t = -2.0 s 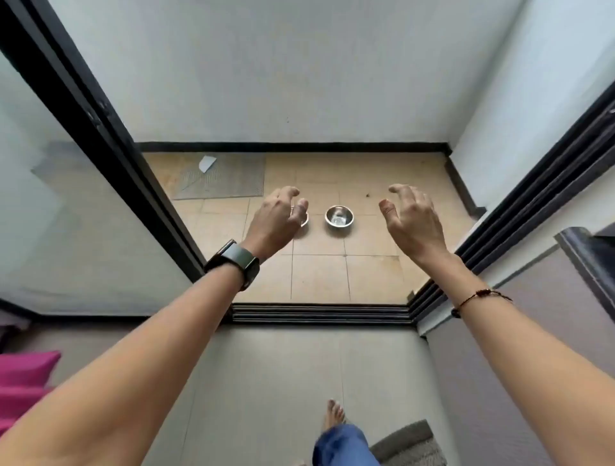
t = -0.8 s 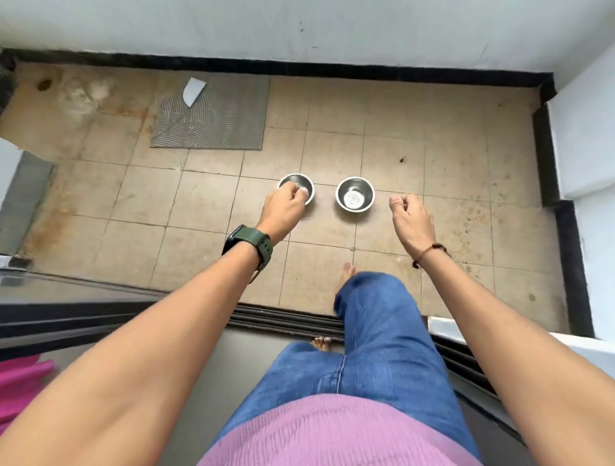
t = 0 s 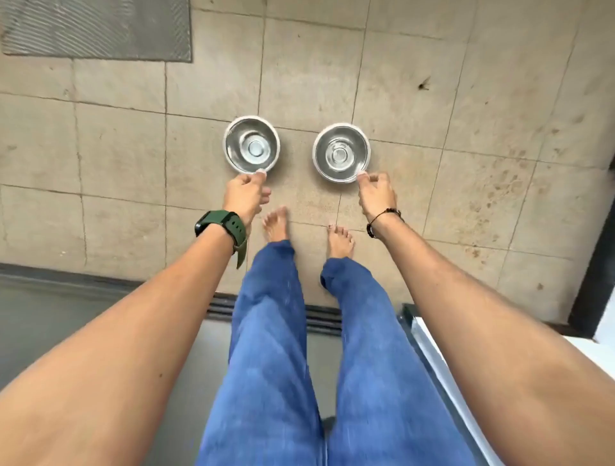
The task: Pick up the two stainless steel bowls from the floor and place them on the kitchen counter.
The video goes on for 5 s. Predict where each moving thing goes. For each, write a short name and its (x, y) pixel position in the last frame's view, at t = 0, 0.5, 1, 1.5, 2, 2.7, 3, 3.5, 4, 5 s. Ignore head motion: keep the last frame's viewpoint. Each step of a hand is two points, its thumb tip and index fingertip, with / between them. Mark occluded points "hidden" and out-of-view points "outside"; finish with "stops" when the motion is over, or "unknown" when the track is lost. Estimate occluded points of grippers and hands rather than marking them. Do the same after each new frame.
stainless steel bowl: (252, 146) (252, 145) (255, 143) (247, 78) hidden hidden hidden hidden hidden outside
stainless steel bowl: (341, 153) (342, 153) (343, 153) (399, 86) hidden hidden hidden hidden outside outside
left hand: (262, 170)/(268, 181) (260, 168)/(254, 179) (266, 200)/(257, 192) (241, 145)/(228, 123) outside unknown
right hand: (359, 170)/(360, 177) (349, 166)/(364, 176) (351, 180)/(353, 172) (404, 142)/(420, 124) unknown

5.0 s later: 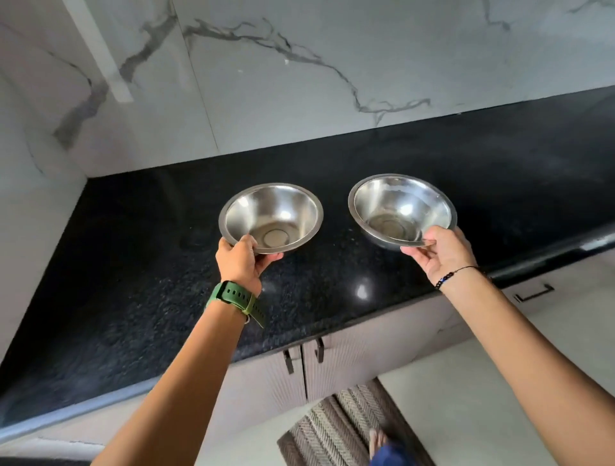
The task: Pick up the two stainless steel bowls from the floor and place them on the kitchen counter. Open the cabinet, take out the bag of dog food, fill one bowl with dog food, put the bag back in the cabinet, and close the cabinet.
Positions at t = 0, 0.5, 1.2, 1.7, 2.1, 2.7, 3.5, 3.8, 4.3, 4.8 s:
stainless steel bowl: (271, 218) (262, 185) (259, 175) (257, 175) (252, 161) stops
stainless steel bowl: (402, 211) (360, 155) (346, 153) (350, 152) (361, 136) stops
left hand: (255, 246)/(246, 232) (260, 203)/(247, 198) (253, 191)/(241, 187) (242, 181)/(218, 192) (222, 80)/(189, 66) outside unknown
right hand: (420, 236)/(423, 216) (379, 172)/(378, 160) (363, 164)/(363, 155) (372, 158)/(372, 167) (369, 60)/(363, 55) outside outside unknown

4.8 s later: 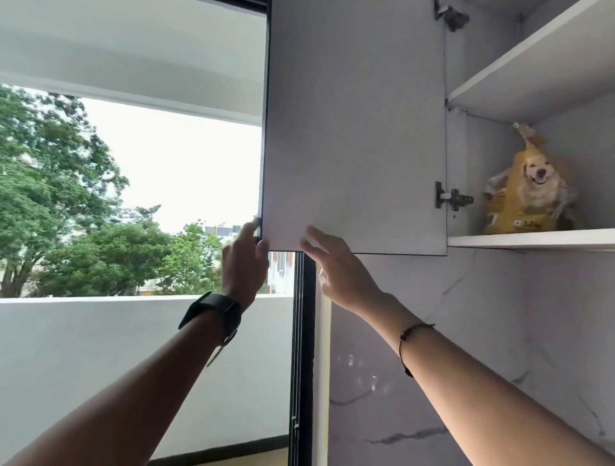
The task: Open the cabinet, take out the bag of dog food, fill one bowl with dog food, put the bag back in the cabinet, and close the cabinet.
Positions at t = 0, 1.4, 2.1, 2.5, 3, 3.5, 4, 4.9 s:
cabinet door with WS 19 label: (356, 125) (426, 176) stops
left hand: (263, 237)/(260, 213) outside outside unknown
right hand: (327, 266)/(301, 235) outside outside unknown

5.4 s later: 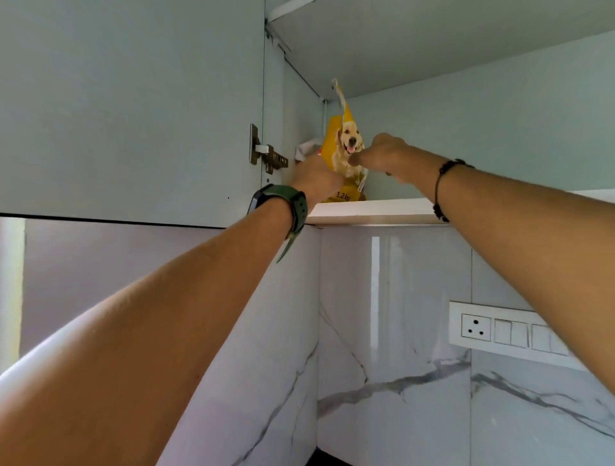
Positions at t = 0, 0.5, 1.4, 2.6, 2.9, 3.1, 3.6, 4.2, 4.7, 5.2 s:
yellow dog food bag: (341, 157) (337, 154) (353, 144) (405, 268) (469, 433) outside outside outside outside outside
left hand: (338, 182)/(342, 179) (358, 182)/(340, 168) (373, 151)/(331, 164) (427, 306)/(361, 286) outside/(416, 464) outside unknown
right hand: (347, 159)/(365, 158) (343, 147)/(349, 149) (379, 161)/(383, 183) (481, 281)/(438, 315) outside outside outside unknown

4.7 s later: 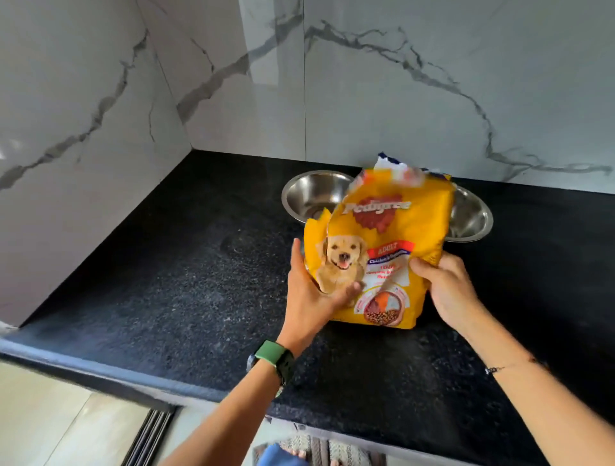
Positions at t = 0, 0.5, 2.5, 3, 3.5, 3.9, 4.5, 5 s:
yellow dog food bag: (380, 250) (385, 254) (400, 180) (395, 178) (393, 177) (393, 174) (390, 177) (388, 183)
left hand: (365, 285)/(309, 233) (354, 287)/(330, 260) unknown
right hand: (404, 261)/(394, 259) (418, 280)/(399, 254) (402, 147)/(410, 159) (399, 151)/(408, 160) (398, 149)/(408, 174) (404, 143)/(412, 169) (397, 143)/(406, 171) (398, 148)/(406, 173)

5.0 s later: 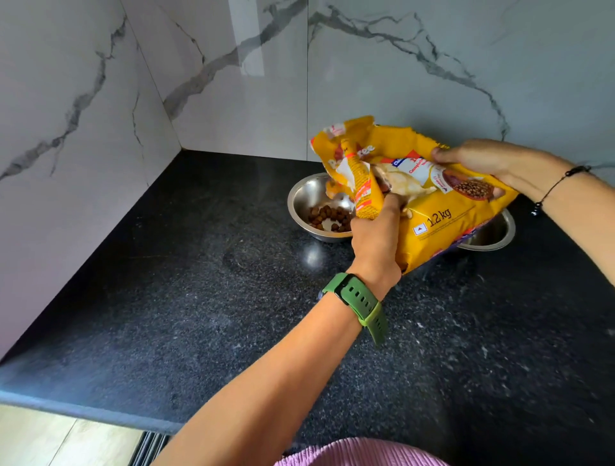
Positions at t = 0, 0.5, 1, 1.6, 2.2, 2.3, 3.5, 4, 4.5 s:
left hand: (410, 191)/(386, 204) (407, 194)/(385, 205) (411, 192)/(382, 197) (413, 193)/(385, 198) (408, 199)/(384, 204) (405, 201)/(382, 206) (402, 196)/(378, 202) (403, 200)/(381, 210) (402, 207)/(382, 217)
right hand: (422, 151)/(428, 178) (425, 151)/(436, 178) (427, 143)/(433, 171) (431, 141)/(433, 172) (430, 144)/(431, 174) (427, 143)/(429, 172) (426, 142)/(433, 169) (426, 153)/(433, 179) (429, 161)/(437, 185)

